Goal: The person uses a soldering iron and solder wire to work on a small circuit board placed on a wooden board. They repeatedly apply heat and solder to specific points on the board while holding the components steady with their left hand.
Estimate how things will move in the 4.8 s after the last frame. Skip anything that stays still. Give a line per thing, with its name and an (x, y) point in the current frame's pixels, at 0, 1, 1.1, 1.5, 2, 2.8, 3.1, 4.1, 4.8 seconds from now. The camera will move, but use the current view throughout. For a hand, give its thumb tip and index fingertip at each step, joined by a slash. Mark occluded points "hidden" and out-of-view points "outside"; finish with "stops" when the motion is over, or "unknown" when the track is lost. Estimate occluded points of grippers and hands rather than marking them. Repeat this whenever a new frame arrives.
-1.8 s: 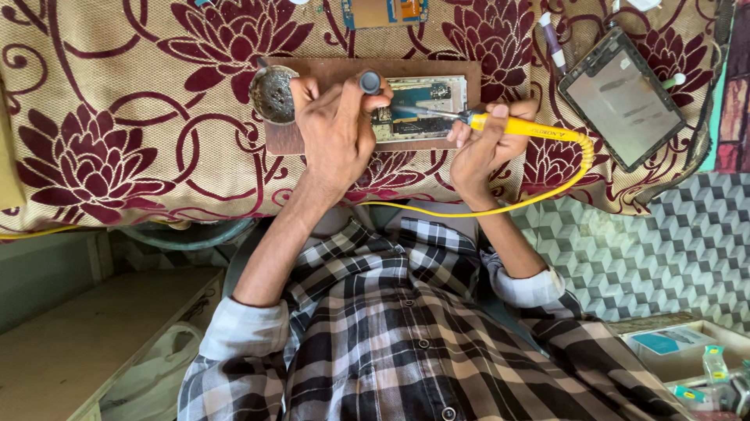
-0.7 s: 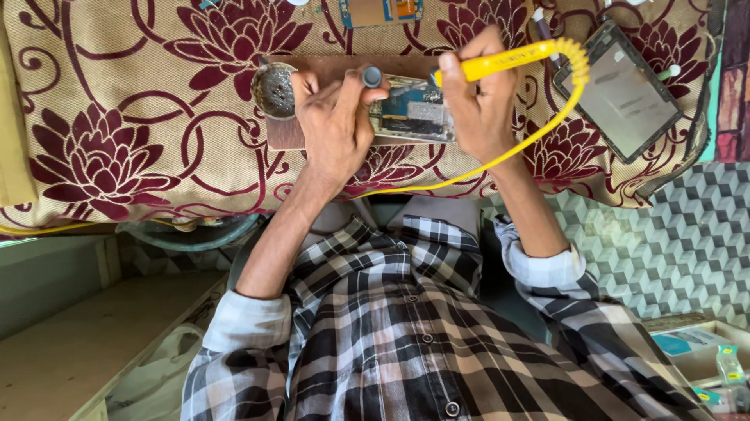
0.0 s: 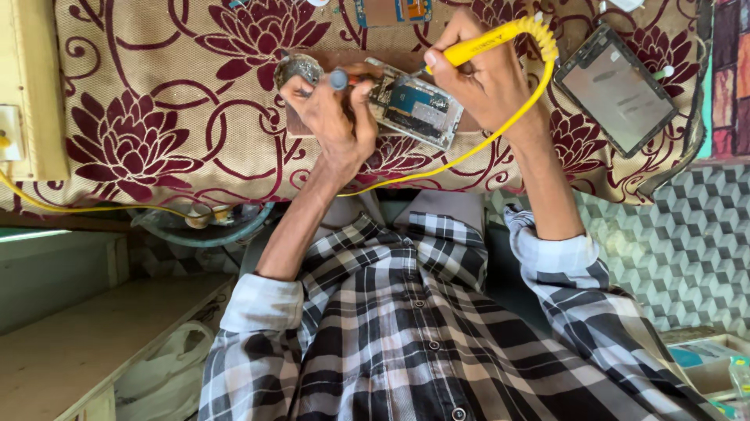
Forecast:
yellow soldering iron: (452, 55) (492, 65) (505, 85) (557, 103) (564, 122) (600, 127) (616, 124) (588, 111) (622, 117)
gray and orange screwdriver: (350, 82) (369, 185) (369, 191) (392, 223) (385, 225) (342, 193) (350, 191) hidden (427, 84)
small blue circuit board: (408, 97) (413, 104) (413, 104) (413, 104) (413, 104) (413, 104) (413, 104) (425, 76) (415, 77)
left hand: (357, 85)/(354, 84) (351, 170)/(368, 172) (348, 181)/(366, 180) (414, 224)/(396, 216) (404, 213)/(400, 221) (393, 168)/(373, 179) (382, 165)/(387, 155) (410, 101)/(420, 101) (412, 75)/(430, 37)
right hand: (428, 57)/(444, 56) (478, 57)/(485, 58) (493, 75)/(505, 76) (561, 98)/(565, 97) (565, 117)/(573, 115) (596, 140)/(610, 123) (609, 138)/(626, 116) (578, 130)/(599, 106) (619, 139)/(638, 112)

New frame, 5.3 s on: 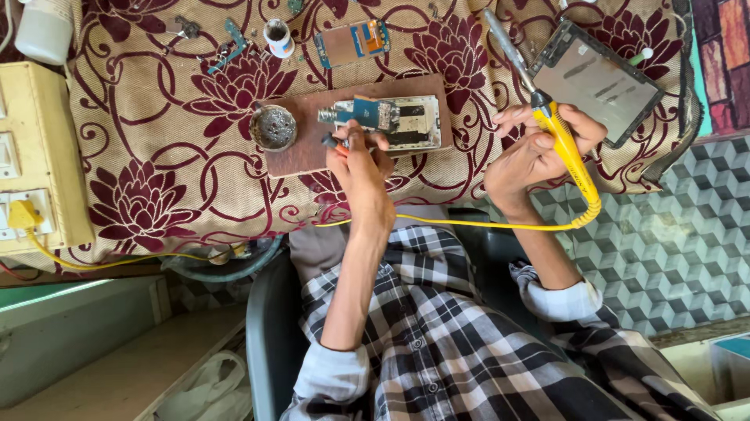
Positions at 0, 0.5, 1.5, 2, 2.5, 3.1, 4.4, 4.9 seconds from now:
yellow soldering iron: (548, 119) (544, 130) (487, 138) (488, 132) (483, 136) (488, 126) (485, 78) (469, 51)
gray and orange screwdriver: (345, 149) (357, 178) (305, 98) (347, 99) (348, 99) (360, 109) (356, 103) (368, 113)
white opened phone chassis: (388, 125) (388, 125) (388, 125) (388, 125) (388, 125) (379, 118) (377, 121) (365, 116)
small blue circuit board: (357, 113) (373, 119) (373, 119) (373, 119) (373, 119) (378, 117) (375, 121) hidden
left hand: (351, 126)/(354, 129) (369, 152)/(353, 141) (315, 93)/(324, 83) (340, 87)/(360, 90) (351, 89)/(376, 94) (365, 106)/(378, 106) (361, 104)/(371, 110) (370, 110)/(380, 113)
right hand: (548, 143)/(566, 111) (541, 156)/(559, 123) (487, 133)/(484, 122) (500, 138)/(492, 124) (487, 126)/(484, 128) (498, 120)/(486, 119) (470, 65)/(480, 83) (459, 31)/(467, 56)

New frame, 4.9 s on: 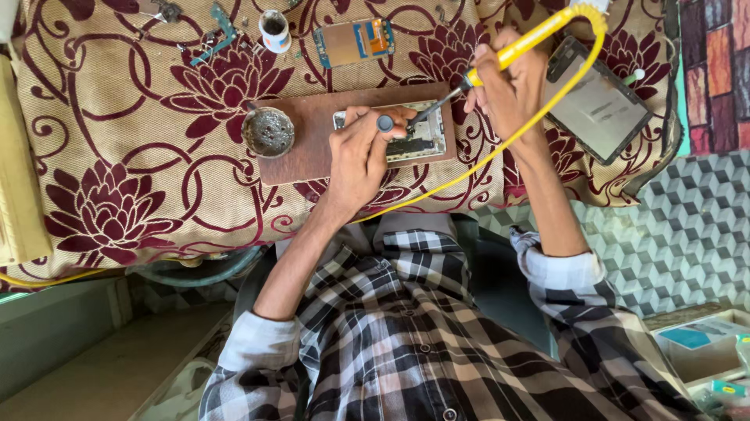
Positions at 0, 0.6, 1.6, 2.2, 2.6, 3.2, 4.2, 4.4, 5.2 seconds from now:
yellow soldering iron: (490, 68) (485, 73) (498, 86) (491, 82) (492, 74) (495, 73) (495, 72) (495, 76) (490, 132)
right hand: (481, 47)/(487, 72) (479, 55)/(482, 76) (509, 60)/(498, 81) (497, 60)/(493, 84) (500, 48)/(491, 68) (505, 48)/(496, 71) (502, 45)/(500, 69) (504, 53)/(499, 77) (514, 118)/(500, 125)

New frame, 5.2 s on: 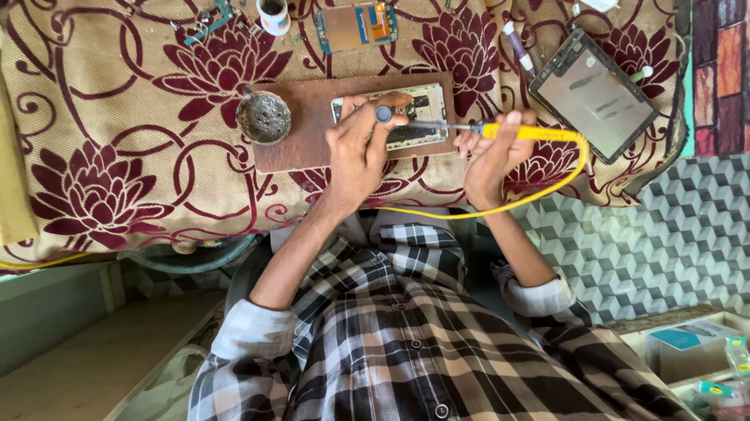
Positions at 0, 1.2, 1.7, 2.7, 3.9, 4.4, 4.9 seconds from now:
yellow soldering iron: (492, 131) (488, 148) (482, 152) (487, 151) (501, 126) (517, 120) (517, 110)
left hand: (391, 114)/(404, 114) (393, 117)/(404, 119) (393, 118)/(404, 118) (393, 119)/(402, 114) (384, 119)/(400, 109) (375, 127)/(392, 109) (373, 132)/(399, 97)
right hand: (517, 117)/(503, 124) (509, 140)/(502, 142) (492, 143)/(490, 145) (503, 143)/(498, 145) (500, 131)/(506, 116) (522, 124)/(516, 111) (519, 113)/(514, 103)

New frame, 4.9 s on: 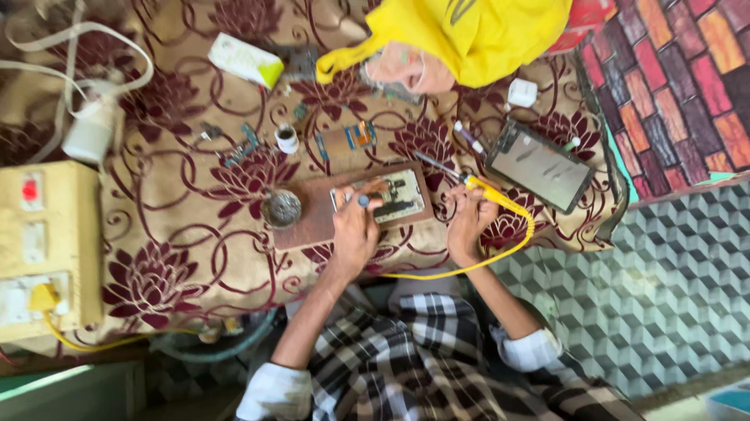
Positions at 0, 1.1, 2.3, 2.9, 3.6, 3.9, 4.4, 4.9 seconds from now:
yellow soldering iron: (478, 186) (501, 175) (496, 195) (496, 191) (472, 182) (470, 183) (465, 179) (455, 157)
gray and orange screwdriver: (366, 200) (360, 209) (360, 181) (361, 187) (373, 192) stops
left hand: (364, 213)/(378, 186) (361, 223)/(375, 185) (361, 193)/(368, 181) (359, 196)/(367, 186) (366, 204)/(377, 194) stops
right hand: (479, 188)/(475, 181) (527, 174)/(500, 181) (509, 194)/(495, 187) (512, 189)/(489, 183) (483, 171)/(472, 175) (478, 171)/(467, 177) (471, 166)/(464, 175) (454, 143)/(451, 159)

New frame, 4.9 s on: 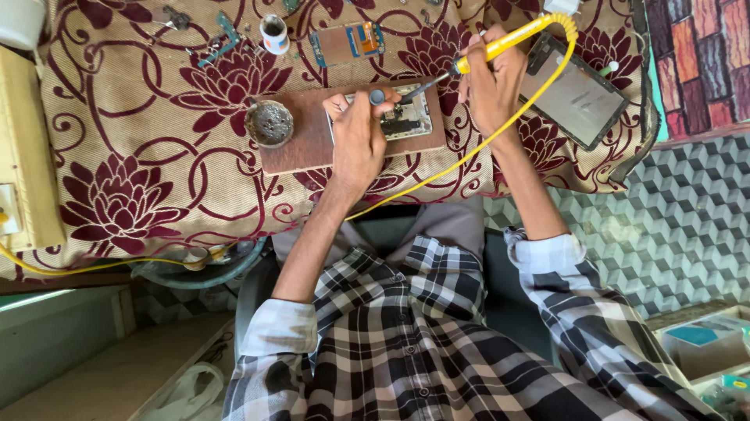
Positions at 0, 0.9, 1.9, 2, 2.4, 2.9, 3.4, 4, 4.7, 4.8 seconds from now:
yellow soldering iron: (476, 58) (480, 57) (467, 45) (466, 45) (463, 51) (472, 62) (476, 64) (483, 109) (475, 118) (472, 119)
gray and orange screwdriver: (379, 101) (379, 100) (376, 98) (376, 99) (376, 102) (378, 100) (379, 99) (386, 91) (366, 82) (365, 80)
left hand: (371, 116)/(384, 103) (372, 112)/(385, 104) (368, 114)/(382, 100) (369, 111)/(382, 99) (370, 112)/(381, 103) (370, 113)/(384, 102) (373, 109)/(384, 103) (381, 98)/(388, 96) (368, 85)/(378, 87) (367, 82)/(376, 81)
right hand: (476, 40)/(470, 61) (480, 36)/(475, 56) (463, 28)/(458, 47) (463, 27)/(458, 44) (466, 33)/(457, 43) (471, 43)/(463, 56) (475, 49)/(468, 63) (503, 89)/(491, 98) (488, 109)/(483, 112) (485, 110)/(479, 113)

